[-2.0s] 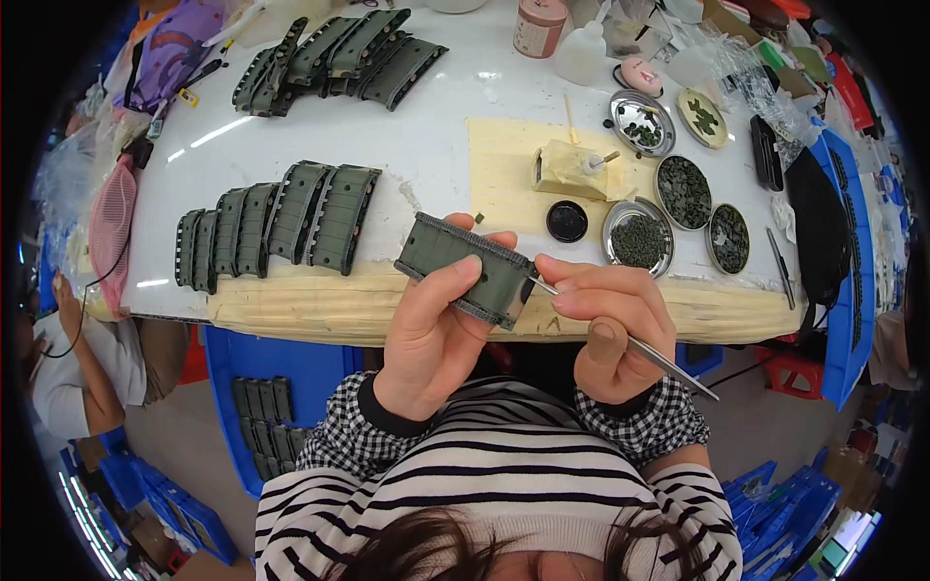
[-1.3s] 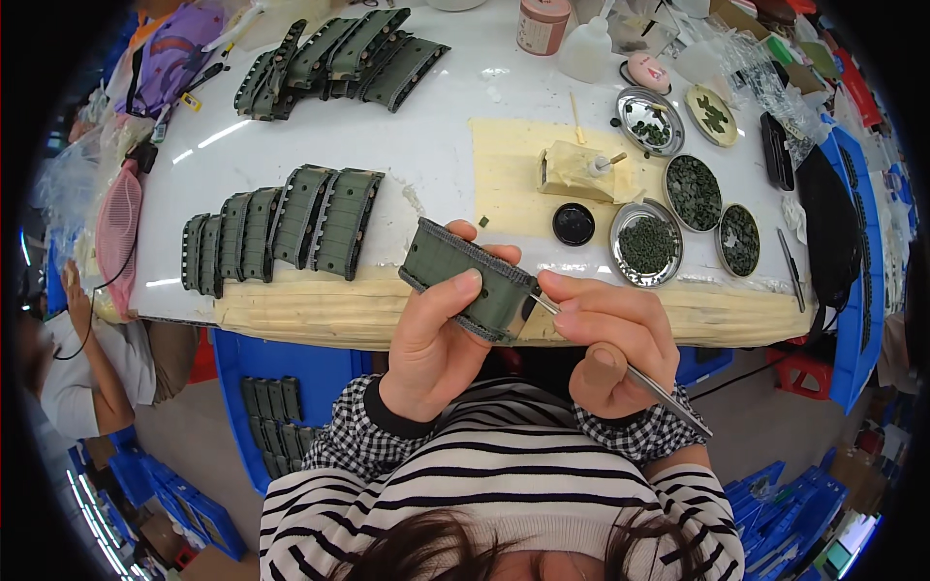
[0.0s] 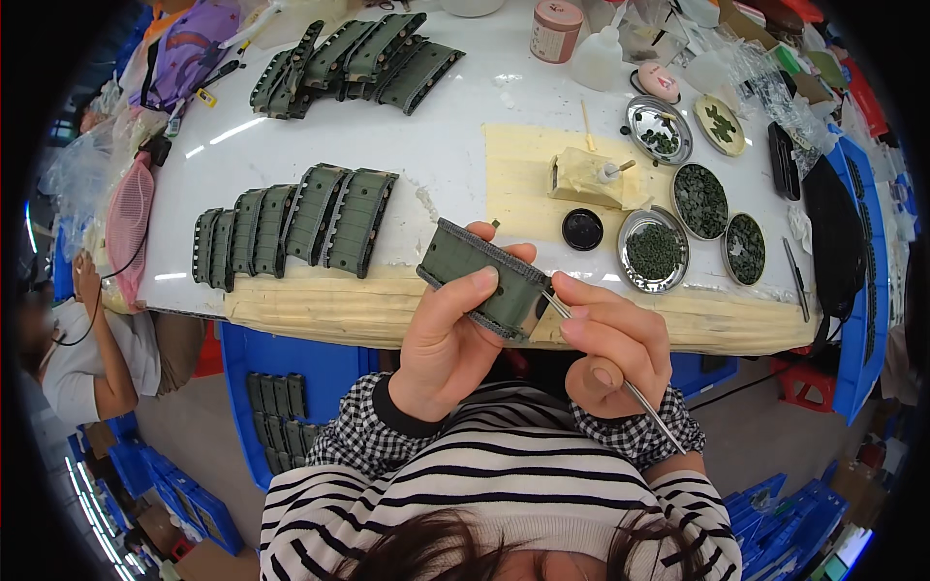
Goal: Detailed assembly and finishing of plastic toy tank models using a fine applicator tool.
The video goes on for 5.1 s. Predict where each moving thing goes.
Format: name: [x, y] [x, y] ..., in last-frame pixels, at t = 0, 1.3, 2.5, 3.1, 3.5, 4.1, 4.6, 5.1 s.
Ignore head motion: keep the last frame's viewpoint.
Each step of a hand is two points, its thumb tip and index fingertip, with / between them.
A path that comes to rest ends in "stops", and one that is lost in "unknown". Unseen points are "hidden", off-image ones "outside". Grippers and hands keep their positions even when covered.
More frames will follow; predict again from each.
green toy tank hull: [484, 279] [497, 282] [528, 295] [564, 323] [543, 295] [544, 296] [482, 262] [474, 269]
metal tweezers: [618, 375] [706, 255] [705, 251] [662, 314] [657, 338] [652, 340] [669, 265] [654, 261]
left hand: [480, 276]/[485, 228] [513, 294]/[495, 219] [512, 274]/[533, 286] [532, 270]/[551, 312] [523, 272]/[540, 299] [525, 276]/[546, 298] [478, 264]/[467, 197] [464, 264]/[467, 218]
right hand: [575, 364]/[569, 316] [665, 232]/[662, 230] [664, 230]/[660, 231] [608, 313]/[588, 297] [595, 326]/[585, 296] [582, 327]/[575, 295] [630, 237]/[618, 235] [606, 239]/[605, 230]

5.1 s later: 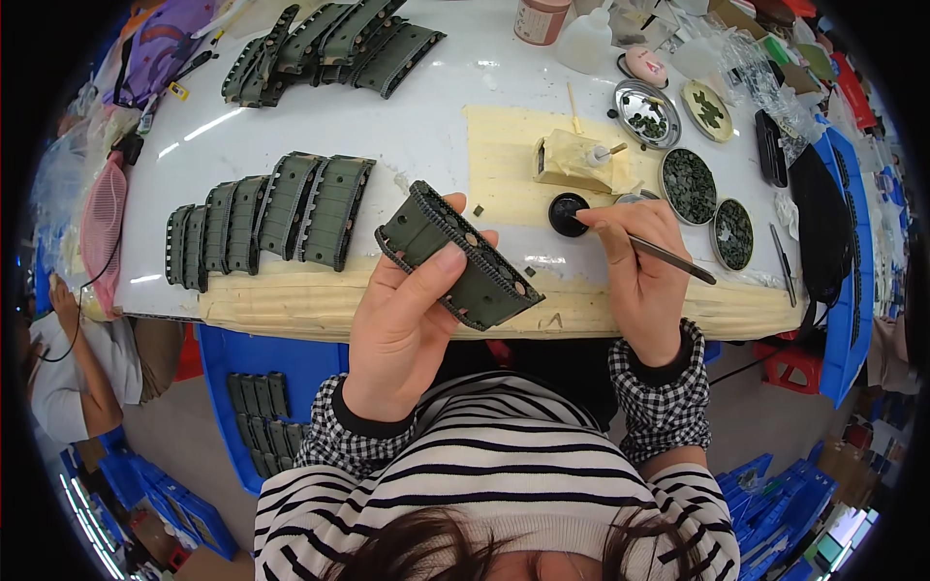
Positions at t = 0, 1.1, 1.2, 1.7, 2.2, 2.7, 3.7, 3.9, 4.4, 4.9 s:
green toy tank hull: [458, 259] [487, 251] [487, 251] [487, 252] [487, 253] [488, 253] [501, 226] [500, 220] [502, 218] [550, 337]
metal tweezers: [645, 247] [637, 351] [637, 350] [631, 366] [632, 373] [633, 375] [636, 336] [624, 328] [620, 319] [663, 330]
left hand: [447, 253]/[449, 204] [461, 232]/[456, 193] [461, 230]/[456, 192] [460, 232]/[451, 191] [459, 236]/[448, 183] [462, 239]/[448, 184] [416, 206]/[503, 200] [421, 208]/[511, 213] [430, 203]/[514, 212] [531, 310]/[554, 271]
right hand: [594, 224]/[593, 215] [587, 342]/[565, 315] [586, 341]/[565, 311] [565, 359]/[555, 321] [565, 372]/[557, 331] [571, 375]/[561, 332] [584, 339]/[585, 285] [560, 338]/[567, 268] [564, 333]/[565, 261] [603, 426]/[634, 320]

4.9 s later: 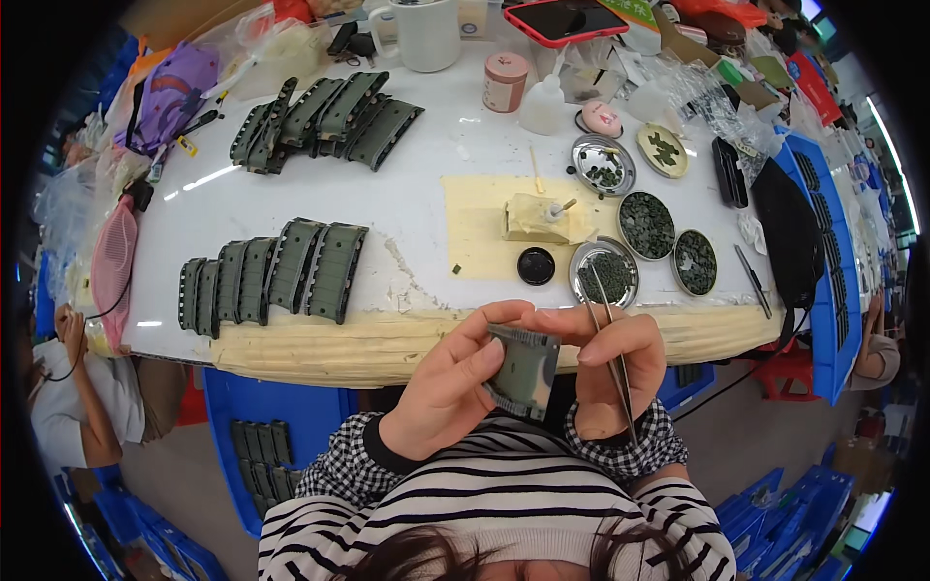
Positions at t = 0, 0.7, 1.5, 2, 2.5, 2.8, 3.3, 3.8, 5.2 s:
green toy tank hull: [520, 370] [485, 317] [468, 315] [482, 325] [480, 326] [480, 326] [494, 326] [494, 329] [473, 329]
metal tweezers: [610, 353] [655, 243] [697, 235] [626, 372] [586, 373] [594, 365] [576, 354] [584, 368] [698, 264]
tiny green plastic wheel: hidden hidden hidden [539, 323] [505, 323] [529, 298] [524, 284] hidden hidden
left hand: [501, 348]/[522, 315] [462, 349]/[469, 289] [477, 343]/[466, 286] [488, 325]/[512, 310] [488, 322]/[506, 323] [495, 328]/[480, 258] [503, 341]/[476, 260] [504, 342]/[477, 262] [482, 331]/[436, 246]
right hand: [565, 437]/[586, 348] [649, 233]/[644, 221] [670, 217]/[677, 216] [554, 325]/[552, 307] [519, 329]/[515, 308] [540, 310]/[541, 291] [542, 300]/[542, 277] [530, 324]/[535, 288] [700, 266]/[699, 252]

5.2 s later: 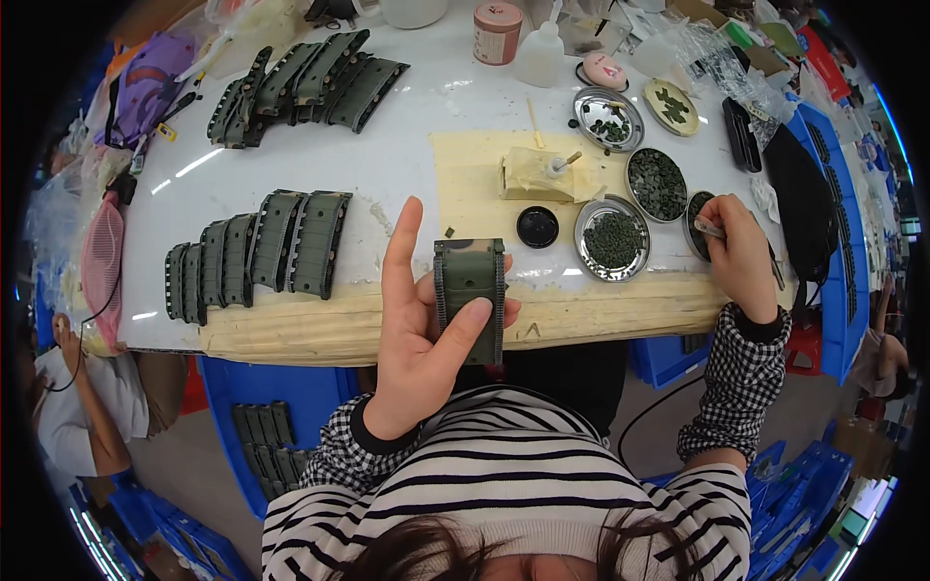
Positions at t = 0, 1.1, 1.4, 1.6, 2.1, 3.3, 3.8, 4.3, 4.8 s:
green toy tank hull: [469, 299] [466, 288] [485, 297] [493, 308] [501, 313] [467, 303] [468, 321] [474, 326] [475, 328]
metal tweezers: [711, 228] [560, 356] [594, 343] [576, 348] [572, 365] [646, 216] [700, 278] [643, 280] [639, 277]
needle glue applicator with wooden handle: [573, 157] [573, 157] [573, 157] [573, 157] [573, 157] [573, 157] [602, 200] [536, 244] [532, 243]
left hand: [480, 301]/[425, 209] [475, 279]/[488, 287] [486, 299]/[450, 215] [494, 322]/[474, 228] [504, 324]/[487, 232] [466, 305]/[471, 227] [439, 285]/[502, 241] [446, 287]/[511, 250] [445, 287]/[512, 251]
right hand: [713, 231]/[712, 216] [512, 292]/[506, 273] [527, 277]/[530, 258] [519, 281]/[521, 260] [530, 301]/[520, 271] [604, 171]/[606, 148] [612, 199]/[616, 182] [553, 235]/[547, 221] [552, 234]/[549, 222]

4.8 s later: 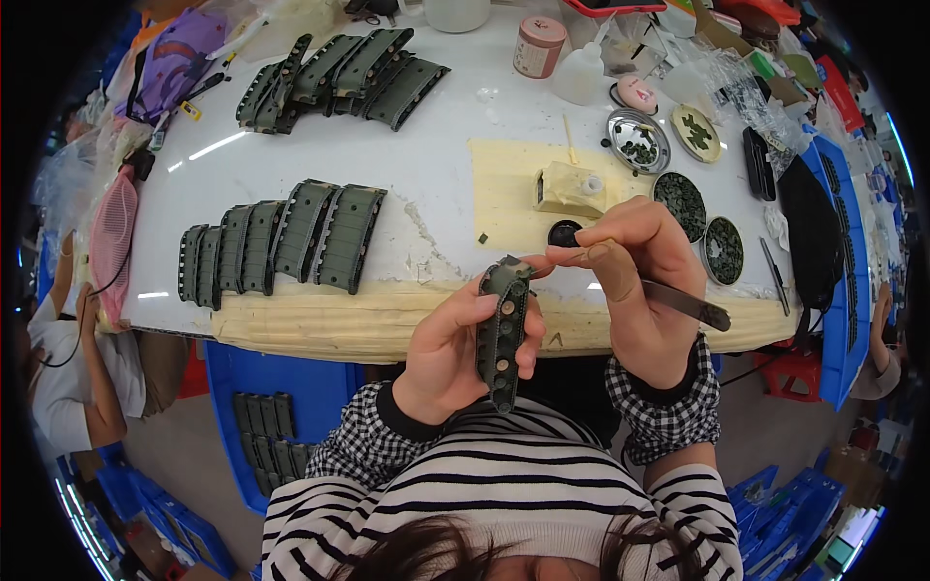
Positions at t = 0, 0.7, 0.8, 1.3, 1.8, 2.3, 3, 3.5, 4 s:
green toy tank hull: [503, 333] [500, 298] [501, 295] [499, 302] [504, 307] [513, 292] [479, 304] [406, 248] [383, 233]
metal tweezers: [668, 295] [642, 227] [632, 224] [671, 316] [657, 306] [650, 225] [701, 324] [695, 334] [699, 339]
needle glue applicator with wooden handle: [575, 256] [605, 180] [600, 181] [595, 265] [578, 264] [611, 177] [594, 169] stops
left hand: [478, 291]/[543, 261] [484, 282]/[487, 219] [492, 291]/[482, 217] [531, 322]/[477, 216] [534, 327]/[484, 219] [486, 288]/[508, 241] [482, 310]/[491, 244] [425, 262]/[383, 223] [378, 203]/[344, 187]
right hand: [592, 249]/[589, 236] [616, 180]/[625, 169] [612, 186]/[617, 175] [603, 245]/[597, 239] [595, 240]/[582, 246] [628, 173]/[631, 166] [645, 259]/[660, 263] [635, 285]/[647, 288] [647, 293]/[658, 297]

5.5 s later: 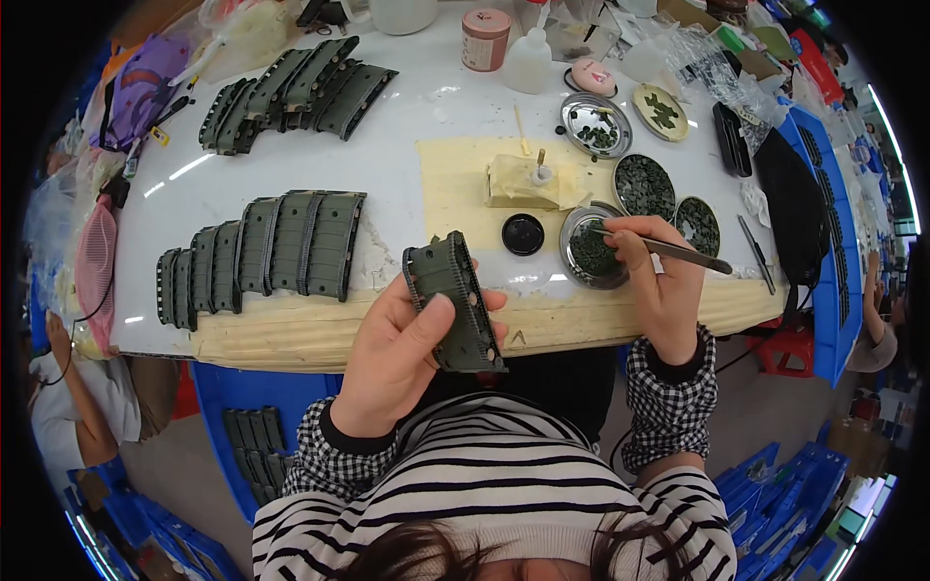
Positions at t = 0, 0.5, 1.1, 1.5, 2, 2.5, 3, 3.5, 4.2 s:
green toy tank hull: [453, 304] [457, 304] [488, 294] [485, 296] [485, 296] [429, 280] [420, 291] [422, 285] [425, 285]
metal tweezers: [663, 248] [652, 244] [597, 354] [602, 325] [600, 327] [616, 258] [602, 255] [599, 332] [592, 324]
left hand: [449, 309]/[463, 265] [454, 301]/[466, 262] [484, 285]/[501, 297] [465, 283]/[497, 288] [467, 281]/[500, 283] [440, 289]/[429, 220] [418, 284]/[421, 231] [420, 268]/[421, 234] [423, 270]/[429, 239]
right hand: [614, 238]/[613, 226] [605, 234]/[608, 224] [530, 356]/[521, 305] [548, 321]/[530, 288] [542, 320]/[525, 291] [571, 242]/[560, 234] [552, 241]/[545, 233] [544, 331]/[523, 304] [535, 321]/[517, 296]

